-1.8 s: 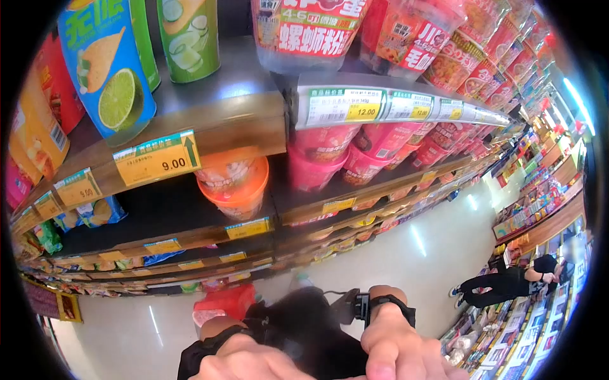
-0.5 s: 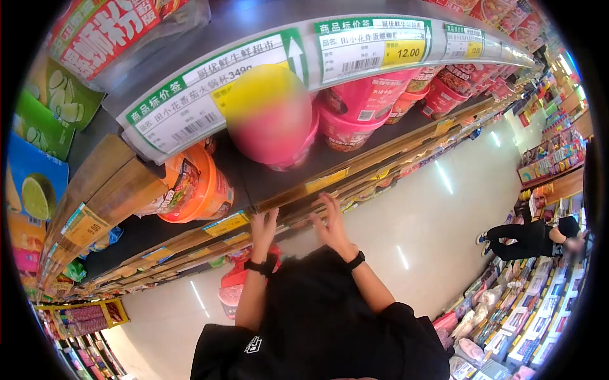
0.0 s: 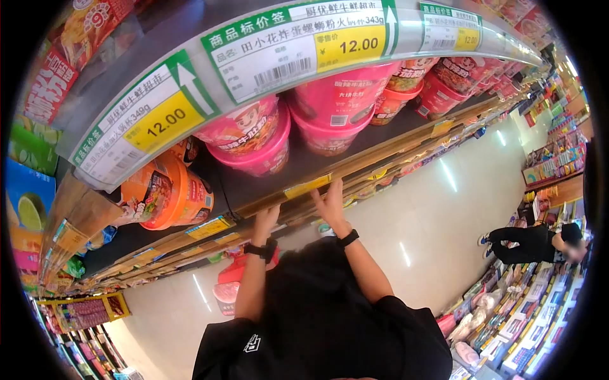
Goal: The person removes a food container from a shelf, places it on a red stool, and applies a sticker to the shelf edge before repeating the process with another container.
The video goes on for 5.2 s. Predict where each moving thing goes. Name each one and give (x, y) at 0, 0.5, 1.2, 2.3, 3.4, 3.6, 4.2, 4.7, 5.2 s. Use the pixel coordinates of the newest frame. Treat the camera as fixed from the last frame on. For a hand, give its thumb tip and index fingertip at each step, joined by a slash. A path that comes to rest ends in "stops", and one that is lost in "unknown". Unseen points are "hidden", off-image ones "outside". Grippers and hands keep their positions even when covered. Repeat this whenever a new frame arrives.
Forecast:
black and red spicy chicken rice meal box: hidden (290, 214) (213, 288) (225, 305) stops
left hand: (279, 199)/(278, 193) (269, 218)/(262, 210) (226, 306)/(220, 303) (238, 315)/(235, 313) (222, 294)/(215, 304) (226, 281)/(219, 288) (255, 213)/(250, 211) (270, 189)/(263, 186) (280, 187)/(273, 180)
right hand: (314, 189)/(330, 169) (305, 202)/(310, 189) (235, 287)/(216, 261) (227, 292)/(218, 287) (225, 282)/(219, 274) (223, 275)/(218, 268) (290, 186)/(292, 178) (311, 160)/(314, 153) (309, 166)/(311, 158)

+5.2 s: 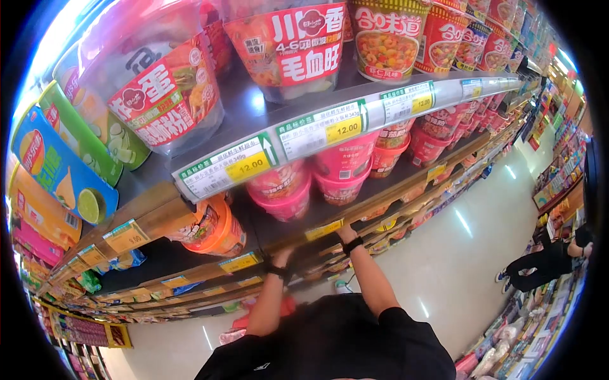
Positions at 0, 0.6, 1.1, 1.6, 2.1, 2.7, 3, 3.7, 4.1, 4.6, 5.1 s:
black and red spicy chicken rice meal box: hidden hidden hidden (310, 244) hidden hidden hidden (309, 245) (308, 245) (307, 244) (298, 255)
left hand: (300, 237)/(293, 231) (300, 247)/(294, 243) (299, 245)/(293, 242) (295, 246)/(289, 243) (293, 246)/(287, 244) (293, 245)/(288, 241) (291, 246)/(287, 243) (294, 244)/(286, 242) (293, 245)/(286, 242) (291, 246)/(284, 242) (281, 264)/(280, 262)
right hand: (325, 219)/(327, 212) (321, 236)/(323, 226) (323, 231)/(323, 227) (323, 230)/(323, 224) (321, 231)/(323, 226) (322, 230)/(323, 226) (323, 230)/(323, 225) (323, 230)/(322, 227) (323, 230)/(322, 226) (325, 231)/(323, 228) (315, 247)/(316, 238)

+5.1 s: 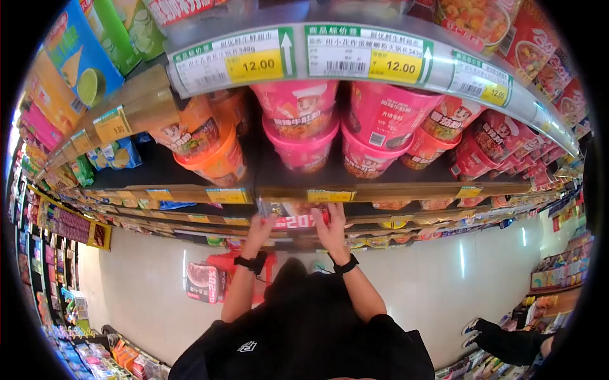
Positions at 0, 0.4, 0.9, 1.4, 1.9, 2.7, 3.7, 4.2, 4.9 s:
black and red spicy chicken rice meal box: (294, 214) (264, 228) (256, 237) (266, 234) (272, 233) (273, 232) (232, 260) (202, 276) (192, 279)
left hand: (274, 216)/(273, 214) (260, 246)/(263, 236) (255, 258)/(256, 250) (260, 257)/(260, 253) (266, 256)/(264, 250) (267, 256)/(265, 250) (225, 281)/(223, 278) (204, 294)/(207, 293) (189, 290)/(193, 289)
right hand: (314, 212)/(319, 203) (281, 250)/(285, 217) (276, 255)/(273, 220) (284, 249)/(286, 215) (291, 240)/(294, 217) (299, 233)/(296, 219) (241, 254)/(241, 244) (201, 275)/(200, 269) (196, 272)/(192, 262)

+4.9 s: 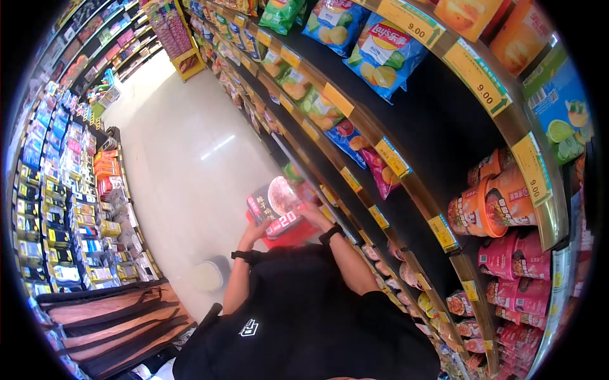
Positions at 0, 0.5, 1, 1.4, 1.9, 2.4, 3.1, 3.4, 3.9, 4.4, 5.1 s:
black and red shredded pork rice meal box: hidden hidden hidden hidden hidden hidden (420, 254) (411, 241) (356, 218) (282, 204) (280, 205)
left hand: (270, 217)/(268, 215) (277, 213)/(250, 196) (312, 209)/(298, 191) (377, 227)/(378, 212) (399, 221)/(399, 213) (397, 215)/(399, 207) (415, 248)/(421, 230) (405, 252)/(410, 218) (341, 246)/(334, 204) (274, 225)/(268, 207) (269, 220)/(259, 209)
right hand: (292, 209)/(293, 195) (300, 207)/(303, 198) (348, 224)/(345, 221) (416, 246)/(414, 247) (418, 241)/(420, 238) (420, 246)/(420, 242) (437, 260)/(436, 258) (427, 250)/(426, 251) (383, 221)/(390, 210) (300, 197)/(309, 182) (295, 195)/(301, 183)

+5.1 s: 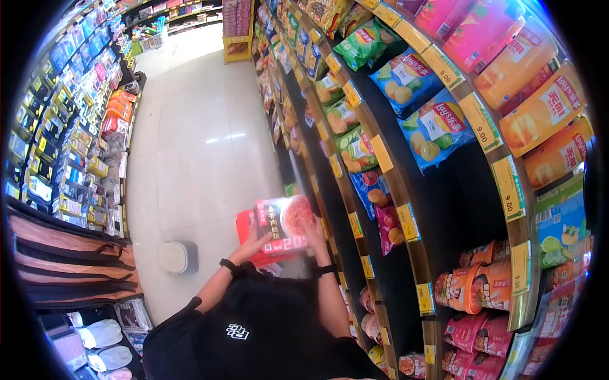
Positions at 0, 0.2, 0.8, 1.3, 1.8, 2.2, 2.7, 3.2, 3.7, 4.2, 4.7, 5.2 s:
black and red shredded pork rice meal box: (284, 224) (283, 226) (284, 227) (284, 224) (289, 226) (292, 227) (298, 228) (312, 237) (352, 265) (388, 302) hidden hidden
left hand: (270, 234)/(263, 220) (269, 237)/(261, 220) (269, 239)/(259, 221) (268, 233)/(262, 220) (272, 232)/(268, 222) (274, 233)/(274, 221) (278, 234)/(274, 224) (295, 251)/(294, 239) (335, 280)/(336, 255) (374, 303)/(383, 282) (395, 311)/(391, 308) (398, 302)/(398, 295)
right hand: (302, 220)/(309, 211) (301, 222)/(307, 214) (303, 223)/(303, 218) (301, 222)/(299, 217) (306, 225)/(306, 219) (311, 225)/(311, 219) (316, 229)/(317, 221) (331, 242)/(333, 237) (364, 278)/(371, 266) (400, 313)/(403, 305) (399, 335)/(402, 332) (400, 326)/(405, 323)

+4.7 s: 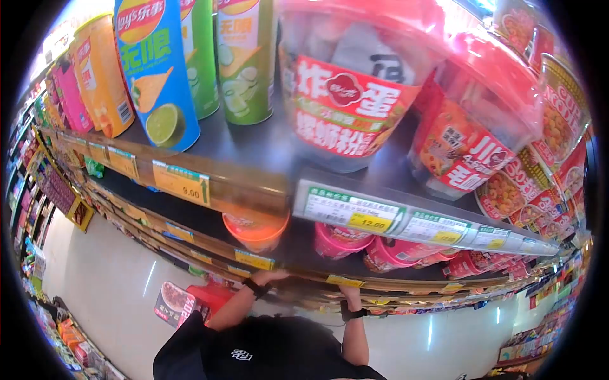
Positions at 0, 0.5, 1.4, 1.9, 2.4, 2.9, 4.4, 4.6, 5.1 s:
black and red spicy chicken rice meal box: (175, 305) (175, 305) (175, 305) (184, 306) (190, 304) (189, 304) (284, 287) (297, 283) hidden
left hand: (293, 275)/(294, 274) (298, 263)/(295, 258) (259, 281)/(255, 272) (185, 317)/(169, 309) (185, 318)/(160, 313) (180, 320)/(174, 312) (272, 298)/(274, 279) (296, 287)/(298, 281) (297, 274)/(299, 270)
right hand: (333, 280)/(335, 275) (331, 271)/(334, 264) (293, 284)/(297, 276) (211, 307)/(209, 294) (192, 304)/(191, 289) (187, 307)/(186, 294) (300, 288)/(311, 277) (321, 285)/(326, 279) (331, 280)/(332, 273)

